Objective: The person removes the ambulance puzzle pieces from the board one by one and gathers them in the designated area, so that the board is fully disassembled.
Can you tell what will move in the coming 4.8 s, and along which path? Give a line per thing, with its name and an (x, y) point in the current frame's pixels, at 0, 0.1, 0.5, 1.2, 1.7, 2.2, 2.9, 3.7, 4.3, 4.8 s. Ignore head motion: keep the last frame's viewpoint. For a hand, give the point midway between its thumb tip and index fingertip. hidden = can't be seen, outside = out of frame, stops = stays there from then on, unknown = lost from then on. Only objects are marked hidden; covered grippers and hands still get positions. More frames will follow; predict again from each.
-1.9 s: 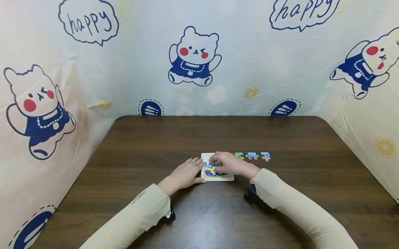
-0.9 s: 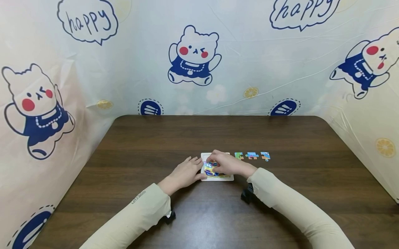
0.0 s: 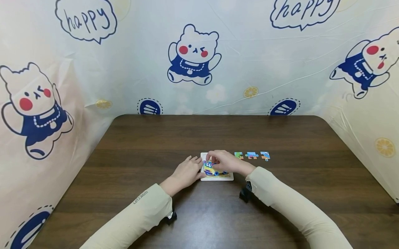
blue windshield puzzle piece: (208, 165) (208, 165) (208, 165) (209, 164) (209, 164) (211, 161) (222, 155) (237, 159) (242, 167) (242, 167)
right hand: (204, 165) (204, 165) (204, 165) (205, 165) (206, 164) (206, 160) (219, 153) (233, 158) (238, 163) (239, 164)

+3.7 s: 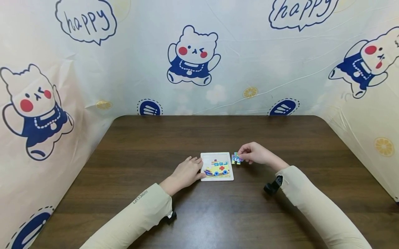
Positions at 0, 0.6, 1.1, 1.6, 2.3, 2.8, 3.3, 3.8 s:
blue windshield puzzle piece: (237, 159) (242, 167) stops
right hand: (233, 158) (238, 163) (239, 164) (238, 162) (232, 158) (226, 158) (220, 159) (213, 162)

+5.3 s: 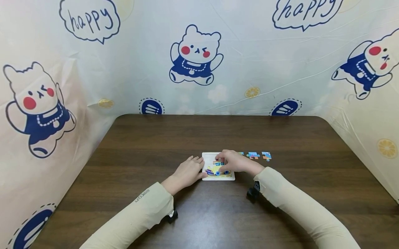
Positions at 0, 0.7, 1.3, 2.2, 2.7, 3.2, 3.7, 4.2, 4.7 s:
yellow puzzle piece with window and siren: (218, 164) (218, 164) (217, 163) (218, 163) (219, 162) (225, 160) (236, 158) (245, 159) (255, 163)
right hand: (211, 166) (213, 163) (213, 162) (213, 161) (214, 161) (221, 158) (231, 156) (242, 156) (251, 160)

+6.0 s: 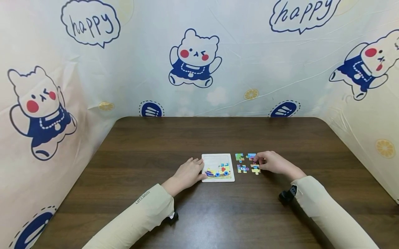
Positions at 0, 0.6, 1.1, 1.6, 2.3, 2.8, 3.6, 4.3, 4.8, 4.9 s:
right hand: (251, 165) (247, 161) (240, 159) (231, 160) (221, 166) (219, 168) (218, 169) (218, 168) stops

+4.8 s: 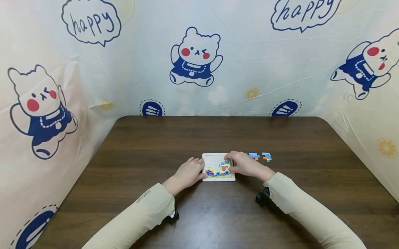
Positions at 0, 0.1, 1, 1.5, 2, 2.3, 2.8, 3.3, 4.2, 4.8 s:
puzzle piece with red cross and windows: (225, 165) (226, 164) (236, 159) (243, 159) (250, 160) (255, 161) (263, 163) (269, 167) stops
right hand: (220, 166) (221, 165) (233, 160) (240, 160) (248, 162) (252, 162) (260, 164) (266, 168) (267, 168) (260, 162)

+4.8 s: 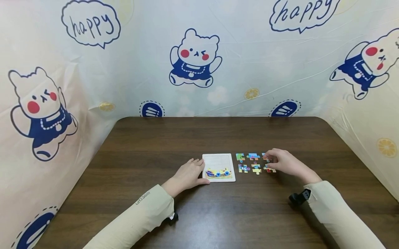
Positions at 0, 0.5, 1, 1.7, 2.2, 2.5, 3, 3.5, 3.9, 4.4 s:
right hand: (260, 163) (247, 160) (234, 161) (220, 165) (211, 170) (208, 172) (205, 175) (204, 175) (206, 173) (206, 171)

